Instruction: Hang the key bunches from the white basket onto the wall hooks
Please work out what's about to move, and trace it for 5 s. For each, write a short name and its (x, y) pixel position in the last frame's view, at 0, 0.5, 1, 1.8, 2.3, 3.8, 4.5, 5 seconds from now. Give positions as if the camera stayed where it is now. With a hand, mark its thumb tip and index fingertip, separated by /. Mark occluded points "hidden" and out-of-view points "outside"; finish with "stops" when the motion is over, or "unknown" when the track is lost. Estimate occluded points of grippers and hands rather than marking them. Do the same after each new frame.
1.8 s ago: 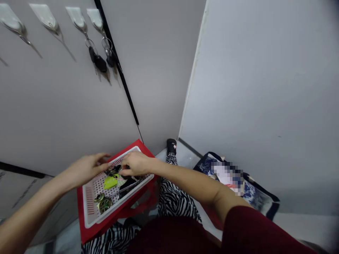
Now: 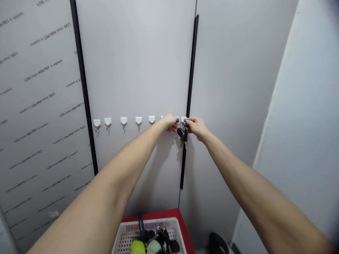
keychain with neon green tag and black strap: (145, 244) (145, 244) (145, 244) (145, 244) (145, 244) (145, 244) (144, 247) (143, 228)
black-headed keys on a large ring: (179, 131) (175, 144) (177, 142) hidden hidden hidden hidden hidden
small bunch of black keys: (183, 133) (179, 126) (180, 122) hidden hidden hidden hidden hidden
left hand: (179, 122)/(178, 126) (174, 120)/(175, 125) (173, 112)/(177, 116) (141, 232)/(144, 234) (133, 153)/(136, 175) (132, 251)/(138, 233) (134, 247)/(139, 241) (143, 249)/(143, 230)
right hand: (186, 122)/(183, 122) (179, 130)/(178, 130) (177, 129)/(174, 126) (150, 229)/(149, 234) (157, 152)/(154, 173) (151, 247)/(153, 249) (149, 238)/(147, 235) (145, 218)/(148, 213)

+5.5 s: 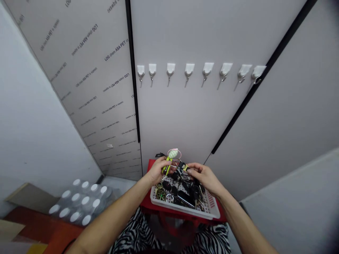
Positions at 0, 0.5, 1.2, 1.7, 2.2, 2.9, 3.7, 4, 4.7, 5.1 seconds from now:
white perforated plastic basket: (184, 193) (184, 193) (183, 192) (178, 175) stops
keychain with neon green tag and black strap: (171, 159) (176, 166) (149, 153) (152, 153) (150, 141) (124, 119) (125, 108) (127, 114) (132, 120) (133, 114)
left hand: (171, 163)/(172, 161) (175, 161)/(174, 147) (154, 137)/(154, 136) (158, 136)/(158, 136) (159, 125)/(159, 125) (141, 97)/(142, 103) (132, 89)/(137, 94) (136, 91)/(140, 98) (141, 119)/(140, 114) (164, 161)/(166, 156)
right hand: (188, 171)/(185, 169) (182, 152)/(181, 152) (184, 171)/(182, 172) (179, 158)/(176, 159) (167, 117)/(161, 122) (136, 85)/(140, 87) (136, 78)/(138, 82) (139, 80)/(140, 82) (164, 130)/(163, 130) (178, 184)/(178, 180)

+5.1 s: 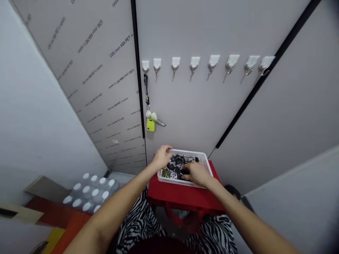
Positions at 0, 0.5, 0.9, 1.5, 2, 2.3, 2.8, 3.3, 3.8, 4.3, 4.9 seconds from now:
black car key fob with leather strap: hidden (186, 165) (188, 148) (181, 147) (174, 141) (162, 117) (155, 110) stops
left hand: (170, 154)/(172, 150) (175, 171)/(177, 168) (185, 165)/(185, 161) (177, 147)/(180, 146) (173, 118)/(174, 118) (163, 87)/(163, 87) (159, 76)/(156, 80) (157, 80)/(156, 83) (160, 122)/(161, 118) (175, 159)/(179, 156) (177, 161)/(181, 161)
right hand: (184, 176)/(184, 172) (187, 165)/(183, 162) unknown

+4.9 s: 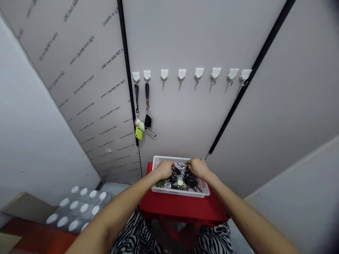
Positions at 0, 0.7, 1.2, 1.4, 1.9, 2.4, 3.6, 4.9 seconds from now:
key bunch with silver clip and mixed keys: hidden (180, 165) (171, 138) (167, 120) (165, 107) (162, 107) stops
left hand: (170, 170)/(175, 169) (174, 167)/(177, 163) (170, 131)/(173, 134) (165, 110)/(167, 112) (164, 96)/(163, 96) (164, 145)/(166, 142) (173, 169)/(177, 166) (180, 164)/(183, 173)
right hand: (189, 166)/(187, 169) (183, 158)/(182, 163) (170, 126)/(172, 124) (164, 105)/(164, 103) (163, 89)/(163, 89) (177, 142)/(175, 140) (193, 159)/(190, 159) (190, 163)/(189, 163)

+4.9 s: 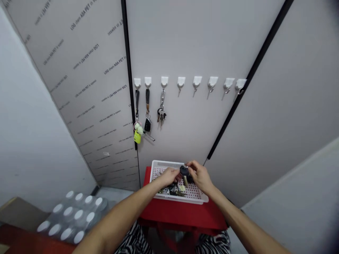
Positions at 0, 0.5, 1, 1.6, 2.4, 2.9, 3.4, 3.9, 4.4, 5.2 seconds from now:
key bunch with silver clip and round black keys: (184, 172) (180, 167) (178, 161) (179, 108) (176, 111) stops
black-headed keys on a large ring: hidden hidden hidden hidden hidden (171, 180) (176, 174) (182, 153) (197, 105) (192, 102)
left hand: (179, 169)/(182, 178) (180, 158)/(181, 161) (176, 149)/(178, 149) (175, 110)/(176, 102) (161, 172)/(165, 169) (162, 178)/(164, 179) (171, 173)/(174, 170) (180, 152)/(184, 151) (194, 107)/(195, 101) (183, 121)/(184, 118)
right hand: (189, 168)/(187, 168) (186, 166)/(183, 164) (179, 147)/(178, 146) (178, 90)/(179, 91) (177, 168)/(174, 166) (177, 180)/(175, 182) (178, 168)/(177, 169) (186, 144)/(185, 145) (207, 93)/(206, 94) (202, 101)/(200, 98)

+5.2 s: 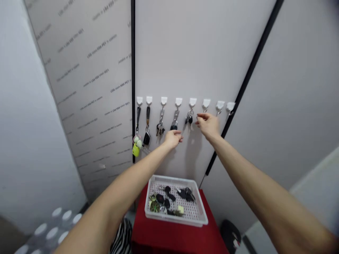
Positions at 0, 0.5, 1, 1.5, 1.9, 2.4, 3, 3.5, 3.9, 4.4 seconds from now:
thick bunch of black-headed keys: (169, 193) (167, 191) (168, 190) (178, 178) (194, 141) (205, 114) (202, 119) stops
small bunch of black keys: (184, 193) (184, 193) (184, 193) (184, 193) (184, 193) (184, 193) (184, 193) (182, 193) (186, 188) (204, 147)
left hand: (180, 137)/(181, 133) (161, 189)/(166, 186) (163, 189)/(167, 185) (176, 178)/(179, 175) (189, 144)/(192, 138) (200, 121)/(204, 114) (175, 181)/(177, 177) (176, 198)/(180, 197) (185, 192)/(185, 183) (200, 152)/(200, 145)
right hand: (197, 119)/(196, 117) (171, 193)/(171, 195) (173, 189)/(172, 192) (181, 171)/(180, 175) (198, 136)/(197, 139) (209, 108)/(206, 110) (193, 171)/(189, 170) (186, 191)/(184, 193) (187, 183)/(185, 184) (207, 143)/(206, 144)

